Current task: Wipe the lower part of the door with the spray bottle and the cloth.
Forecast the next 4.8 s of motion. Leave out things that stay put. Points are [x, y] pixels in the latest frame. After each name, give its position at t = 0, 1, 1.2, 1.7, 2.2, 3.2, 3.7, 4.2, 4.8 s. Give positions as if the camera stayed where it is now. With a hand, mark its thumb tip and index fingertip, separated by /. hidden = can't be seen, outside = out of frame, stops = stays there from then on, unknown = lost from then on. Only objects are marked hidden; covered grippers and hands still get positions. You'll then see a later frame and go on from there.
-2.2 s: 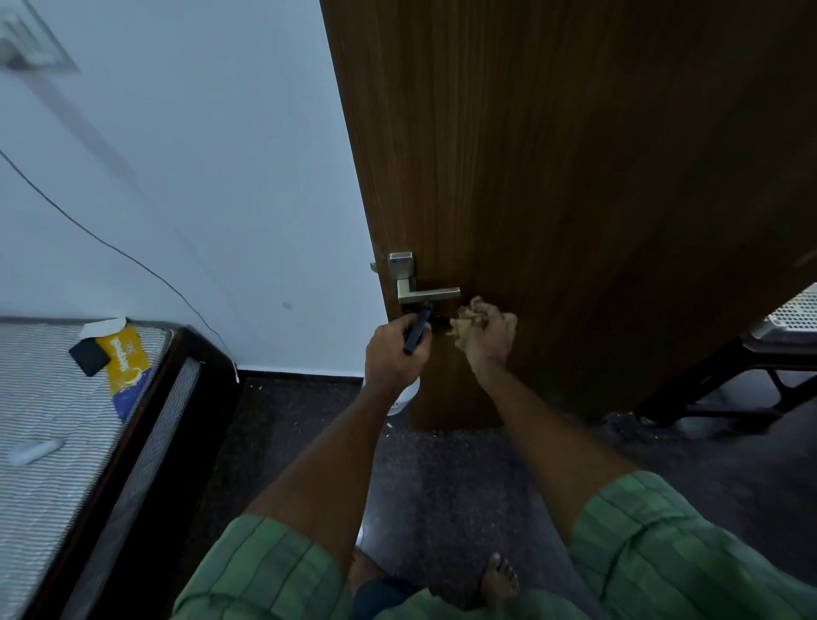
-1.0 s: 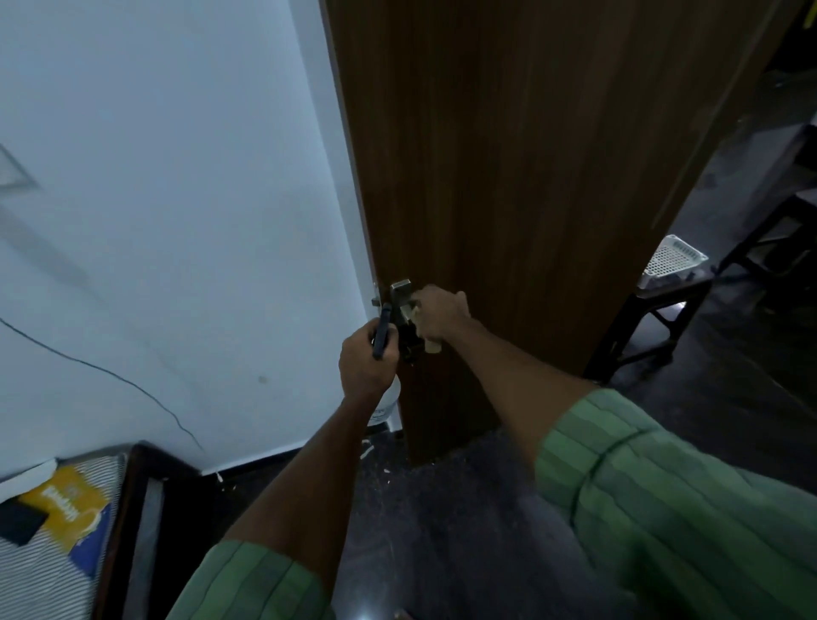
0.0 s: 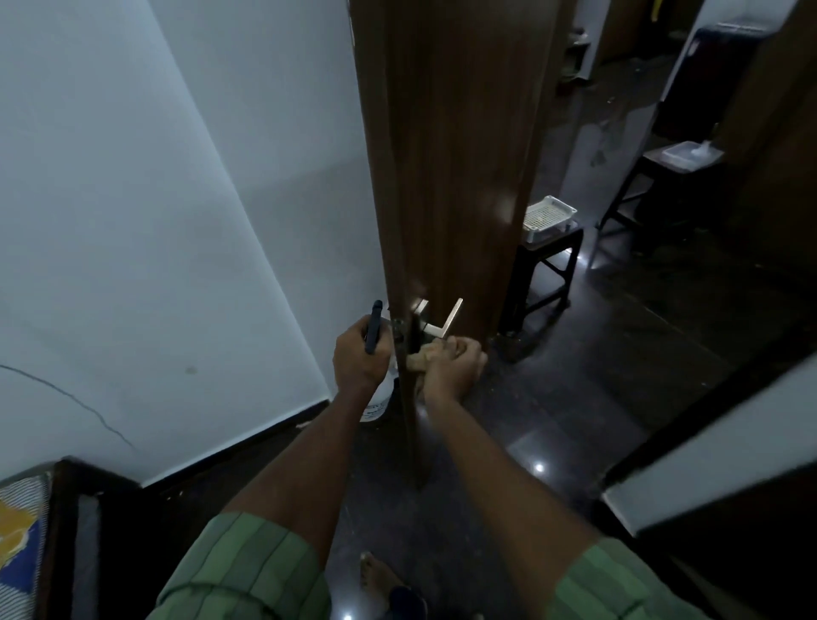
white spray bottle with black trigger: [375, 381] [499, 328] [546, 314] [625, 292] [650, 266] outside outside outside outside
brown patterned cloth: [426, 357] [563, 320] [609, 314] [698, 293] [728, 295] outside outside hidden hidden
brown wooden door: [453, 179] [627, 171] [657, 155] [711, 142] [724, 133] outside outside outside outside
left hand: [384, 328]/[389, 340] [544, 290]/[532, 306] [601, 279]/[584, 297] [691, 265]/[666, 281] [721, 246]/[700, 260] outside outside unknown
right hand: [455, 340]/[453, 341] [573, 302]/[587, 301] [600, 323]/[624, 299] [672, 297]/[689, 292] [687, 310]/[714, 297] outside unknown

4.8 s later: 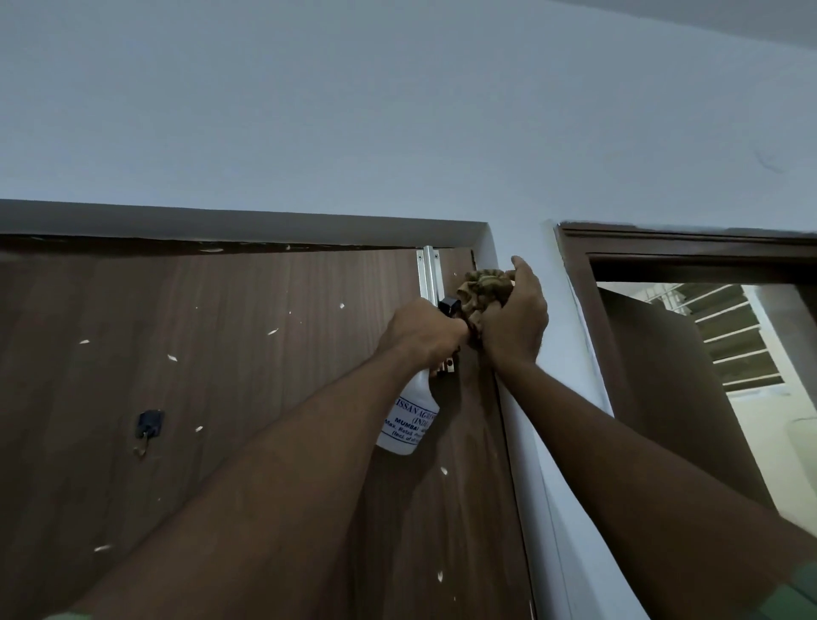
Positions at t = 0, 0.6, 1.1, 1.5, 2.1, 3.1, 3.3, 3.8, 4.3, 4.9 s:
white spray bottle with black trigger: [411, 399] [404, 360] [393, 363] [383, 365] [349, 382] [296, 373] [283, 374] [264, 380] [227, 381] [199, 380]
brown patterned cloth: [483, 291] [453, 289] [447, 307] [445, 297] [450, 299] [376, 301] [369, 294] [348, 316] [325, 295] [306, 282]
brown wooden door: [268, 460] [294, 456] [248, 492] stops
left hand: [454, 329]/[448, 339] [440, 290]/[439, 303] [433, 298]/[431, 309] [424, 302]/[423, 312] [397, 315]/[391, 329] [347, 308]/[342, 322] [332, 307]/[326, 320] [318, 311]/[314, 323] [286, 314]/[278, 329] [255, 310]/[247, 321]
right hand: [504, 304]/[511, 267] [454, 303]/[441, 284] [452, 319]/[442, 290] [454, 313]/[443, 290] [473, 296]/[455, 286] [380, 302]/[364, 283] [368, 306]/[359, 283] [332, 340]/[319, 307] [324, 299]/[301, 283] [314, 299]/[300, 271]

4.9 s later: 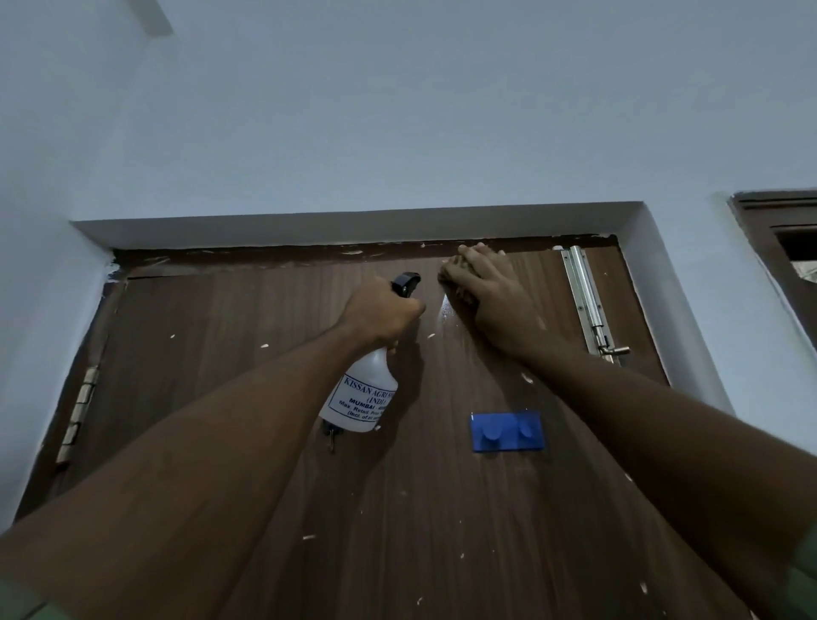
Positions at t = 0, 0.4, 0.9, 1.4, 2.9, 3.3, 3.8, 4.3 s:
white spray bottle with black trigger: [365, 378] [367, 386] [325, 415] [309, 385] [250, 411] [235, 413] [205, 405] [178, 421]
brown patterned cloth: [457, 277] [451, 260] [428, 295] [417, 270] [355, 268] [325, 291] [293, 321] [278, 283]
left hand: [414, 307]/[404, 319] [416, 316]/[408, 327] [384, 337]/[376, 344] [364, 315]/[360, 321] [312, 336]/[303, 348] [283, 336]/[275, 350] [257, 323]/[247, 341] [231, 340]/[224, 354]
right hand: [467, 295]/[451, 267] [464, 267]/[448, 238] [406, 329]/[385, 312] [420, 259]/[413, 241] [370, 273]/[342, 252] [329, 305]/[309, 289] [292, 369]/[258, 360] [288, 295]/[254, 284]

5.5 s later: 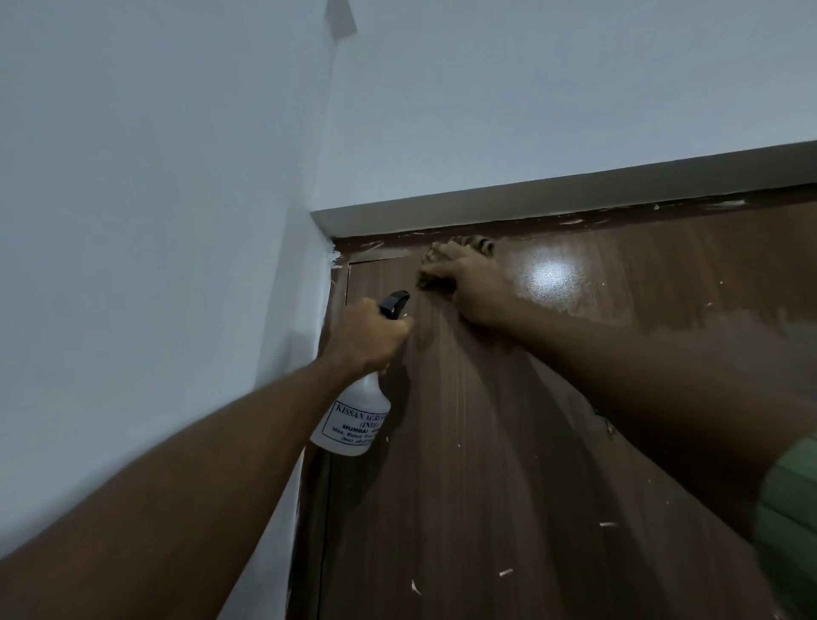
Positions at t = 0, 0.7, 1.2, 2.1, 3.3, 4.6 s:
white spray bottle with black trigger: [359, 400] [342, 414] [330, 405] [342, 492] [320, 507] [399, 472]
brown patterned cloth: [449, 260] [418, 259] [378, 286] [388, 288] [395, 324] [467, 400]
left hand: [406, 320]/[397, 336] [385, 336]/[374, 348] [365, 318]/[355, 331] [383, 393]/[373, 408] [360, 390]/[357, 416] [442, 373]/[437, 396]
right hand: [442, 288]/[419, 269] [420, 276]/[394, 254] [372, 324]/[354, 313] [403, 299]/[362, 290] [394, 351]/[369, 332] [477, 446]/[440, 446]

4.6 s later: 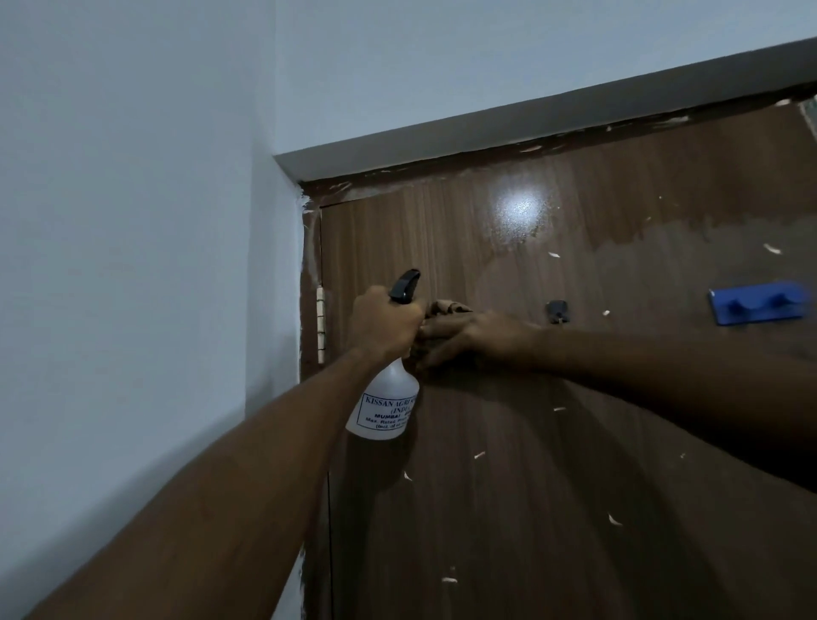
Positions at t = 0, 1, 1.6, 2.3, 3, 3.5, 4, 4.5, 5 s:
white spray bottle with black trigger: [387, 386] [443, 381] [481, 387] [542, 404] [619, 340] [634, 331] [655, 344] [720, 349] [785, 335]
brown patterned cloth: [442, 322] [515, 266] [584, 231] [611, 231] [675, 280] [698, 205] [728, 222] [794, 254] outside
left hand: [417, 300]/[414, 320] [476, 299]/[473, 319] [525, 307]/[516, 325] [602, 328]/[579, 327] [657, 247]/[656, 267] [679, 238]/[670, 262] [694, 254]/[688, 274] [775, 257]/[766, 274] outside
right hand: [452, 360]/[420, 363] [546, 299]/[498, 282] [618, 260]/[572, 228] [652, 246]/[601, 226] [692, 315]/[648, 304] [701, 228]/[673, 204] [739, 245]/[712, 206] [799, 303]/[778, 264] outside

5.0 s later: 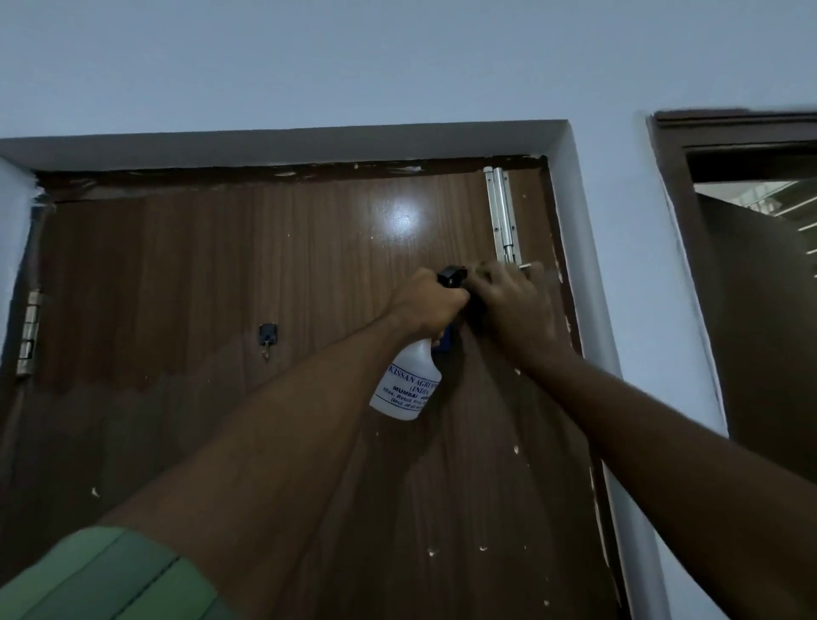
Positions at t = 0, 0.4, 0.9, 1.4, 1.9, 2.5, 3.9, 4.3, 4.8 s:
white spray bottle with black trigger: [412, 367] [440, 378] [459, 398] [453, 422] [447, 448] [383, 441] [292, 436] [284, 433] [237, 457]
brown patterned cloth: [483, 291] [519, 315] [539, 261] [523, 302] [528, 330] [462, 379] [429, 362] [355, 305] [329, 324]
left hand: [459, 294]/[457, 308] [488, 303]/[482, 319] [501, 322]/[500, 335] [496, 341]/[490, 357] [490, 365]/[484, 381] [427, 358]/[425, 369] [337, 351]/[331, 372] [329, 347]/[328, 365] [278, 367]/[275, 385]
right hand: [475, 304]/[472, 271] [515, 326]/[509, 304] [553, 276]/[543, 242] [538, 313]/[525, 288] [543, 350]/[524, 324] [470, 410]/[458, 377] [439, 374]/[438, 352] [370, 325]/[364, 304] [338, 343]/[329, 320]

